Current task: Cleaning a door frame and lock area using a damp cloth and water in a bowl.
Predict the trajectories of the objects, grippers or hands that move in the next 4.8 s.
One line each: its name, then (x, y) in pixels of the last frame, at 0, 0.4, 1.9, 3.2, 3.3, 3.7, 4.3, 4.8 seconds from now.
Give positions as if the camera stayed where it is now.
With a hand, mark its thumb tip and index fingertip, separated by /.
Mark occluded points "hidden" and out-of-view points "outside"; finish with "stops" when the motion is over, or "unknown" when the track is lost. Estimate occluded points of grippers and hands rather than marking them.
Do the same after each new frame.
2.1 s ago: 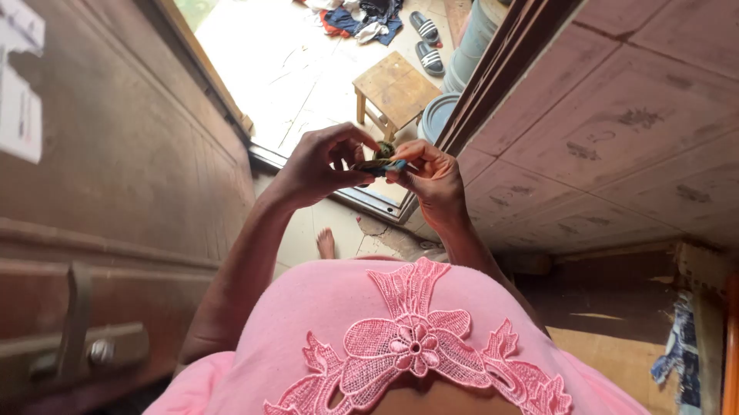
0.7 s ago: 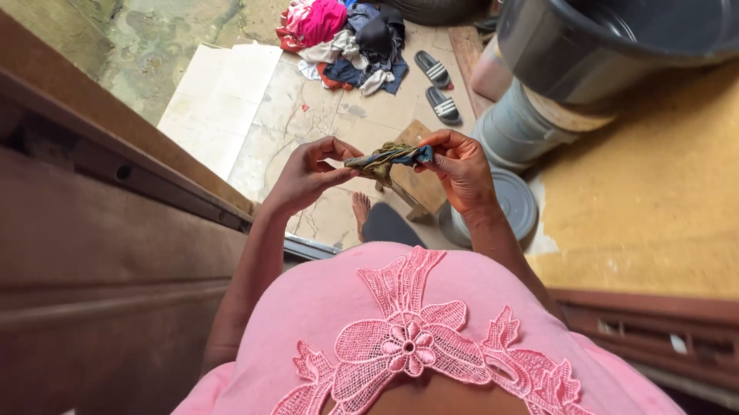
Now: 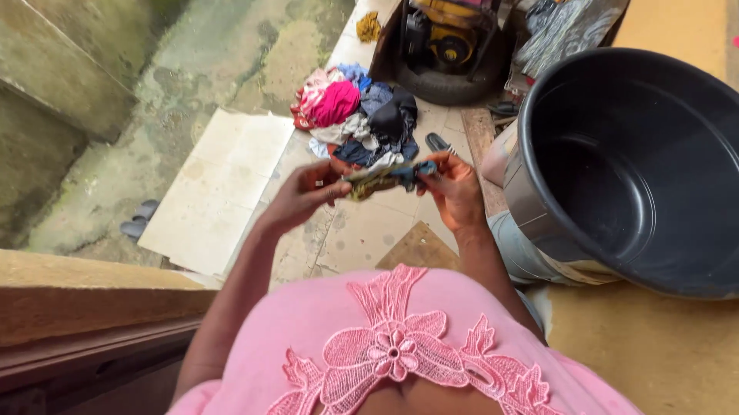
olive and blue cloth: (387, 179) (410, 119) outside outside stops
left hand: (348, 187)/(350, 180) (367, 104)/(370, 107) outside outside outside outside outside (253, 8)/outside
right hand: (425, 173)/(428, 161) (453, 111)/(460, 99) outside outside/(468, 5) outside outside outside outside

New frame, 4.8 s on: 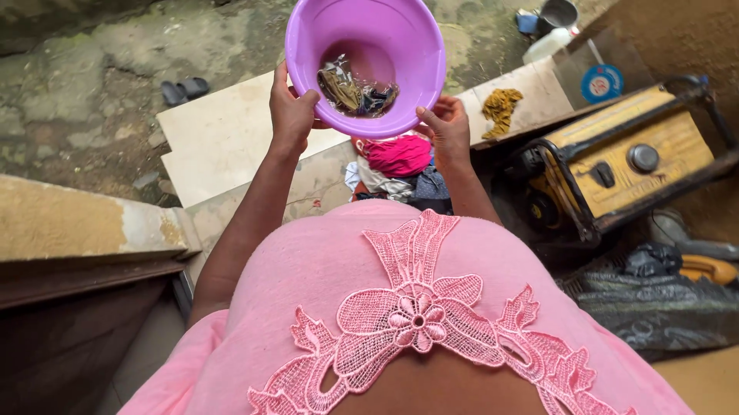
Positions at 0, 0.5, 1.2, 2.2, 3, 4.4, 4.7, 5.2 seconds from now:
olive and blue cloth: (350, 90) (304, 72) outside outside outside outside outside outside
purple plastic bowl: (365, 63) (318, 34) outside outside outside outside outside outside
left hand: (317, 94)/(296, 53) (277, 83)/(246, 47) outside outside outside outside outside outside
right hand: (420, 108)/(432, 97) (314, 83)/(323, 65) outside outside outside outside outside outside

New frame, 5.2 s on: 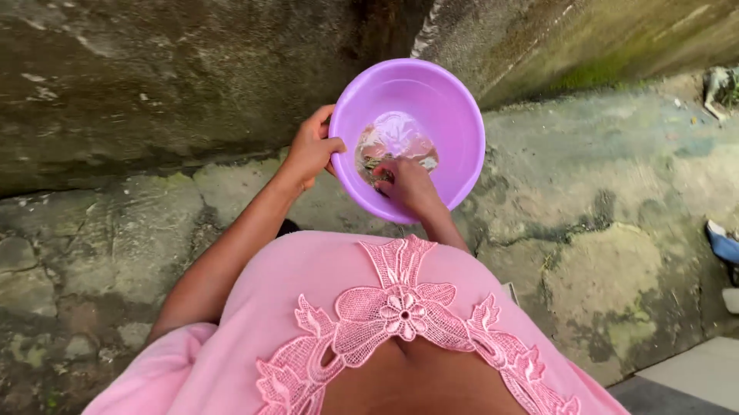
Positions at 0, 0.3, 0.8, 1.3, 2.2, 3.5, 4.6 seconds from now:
olive and blue cloth: (383, 175) (392, 138) (419, 124) (427, 152) (424, 197) (453, 217) (449, 233)
purple plastic bowl: (406, 141) (428, 117) (458, 119) (471, 163) (462, 219) (454, 222) (458, 240)
left hand: (343, 147)/(348, 111) (368, 106)/(378, 75) (405, 85)/(431, 61) (428, 117)/(456, 101) (437, 164)/(470, 155) (431, 173)/(460, 162) (438, 187)/(466, 178)
right hand: (382, 191)/(384, 178) (382, 147)/(386, 146) (427, 135)/(426, 125) (417, 161)/(433, 149) (416, 207)/(432, 201) (473, 224)/(473, 233) (453, 224)/(457, 242)

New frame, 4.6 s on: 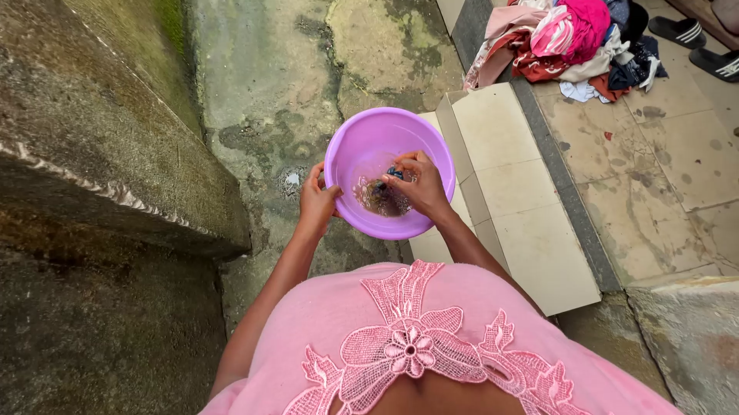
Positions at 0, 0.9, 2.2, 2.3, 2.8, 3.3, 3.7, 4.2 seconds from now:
olive and blue cloth: (389, 182) (372, 163) (428, 214) (426, 216) (411, 185) (405, 187) (462, 156) (390, 152)
purple plastic bowl: (389, 173) (372, 159) (437, 207) (436, 209) (425, 171) (420, 166) (456, 129) (417, 138)
left hand: (340, 188)/(332, 161) (327, 188)/(315, 159) (385, 244)/(368, 211) (381, 244)/(367, 211) (366, 198)/(358, 167) (361, 177)/(357, 145) (398, 149)/(390, 116) (374, 163)/(361, 142)
right hand: (381, 178)/(398, 176) (369, 175)/(373, 169) (428, 225)/(432, 216) (427, 226)/(432, 219) (417, 196)/(422, 182) (418, 175)/(419, 172) (483, 141)/(478, 139) (392, 154)/(393, 152)

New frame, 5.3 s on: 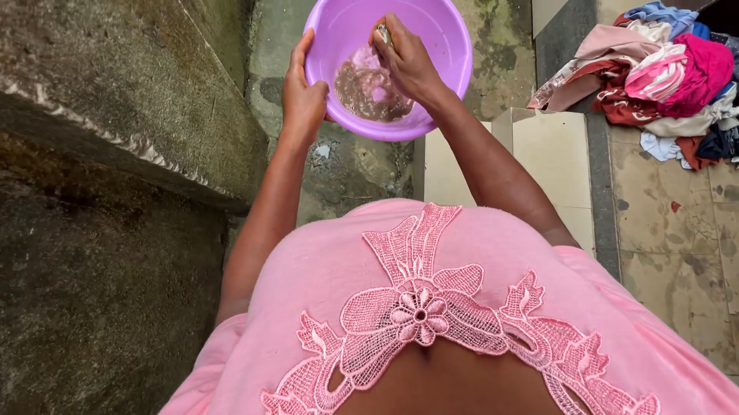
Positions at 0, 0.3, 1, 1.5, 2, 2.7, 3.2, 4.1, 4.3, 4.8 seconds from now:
olive and blue cloth: (383, 37) (416, 33) (424, 44) outside (360, 15) (367, 31) outside outside outside outside
purple plastic bowl: (387, 58) (426, 42) (431, 28) outside outside outside outside outside outside outside
left hand: (323, 87)/(309, 28) (363, 68)/(357, 12) (379, 37)/outside outside outside outside outside outside outside outside
right hand: (372, 27)/(374, 37) (413, 24)/(414, 47) (429, 40)/(433, 34) outside (349, 22)/(355, 29) (360, 32)/(377, 17) outside outside outside outside

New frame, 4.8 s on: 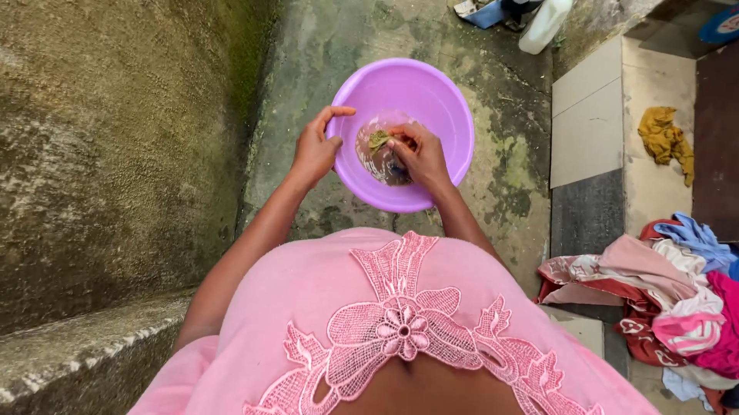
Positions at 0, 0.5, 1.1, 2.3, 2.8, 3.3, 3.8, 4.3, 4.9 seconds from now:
olive and blue cloth: (386, 144) (392, 49) outside outside outside outside outside outside outside
purple plastic bowl: (400, 135) (384, 23) outside outside outside outside outside outside outside
left hand: (337, 148)/(351, 118) (324, 34)/(338, 5) outside outside outside outside outside outside outside
right hand: (390, 147)/(393, 135) (406, 27)/(405, 19) outside outside outside outside outside outside outside

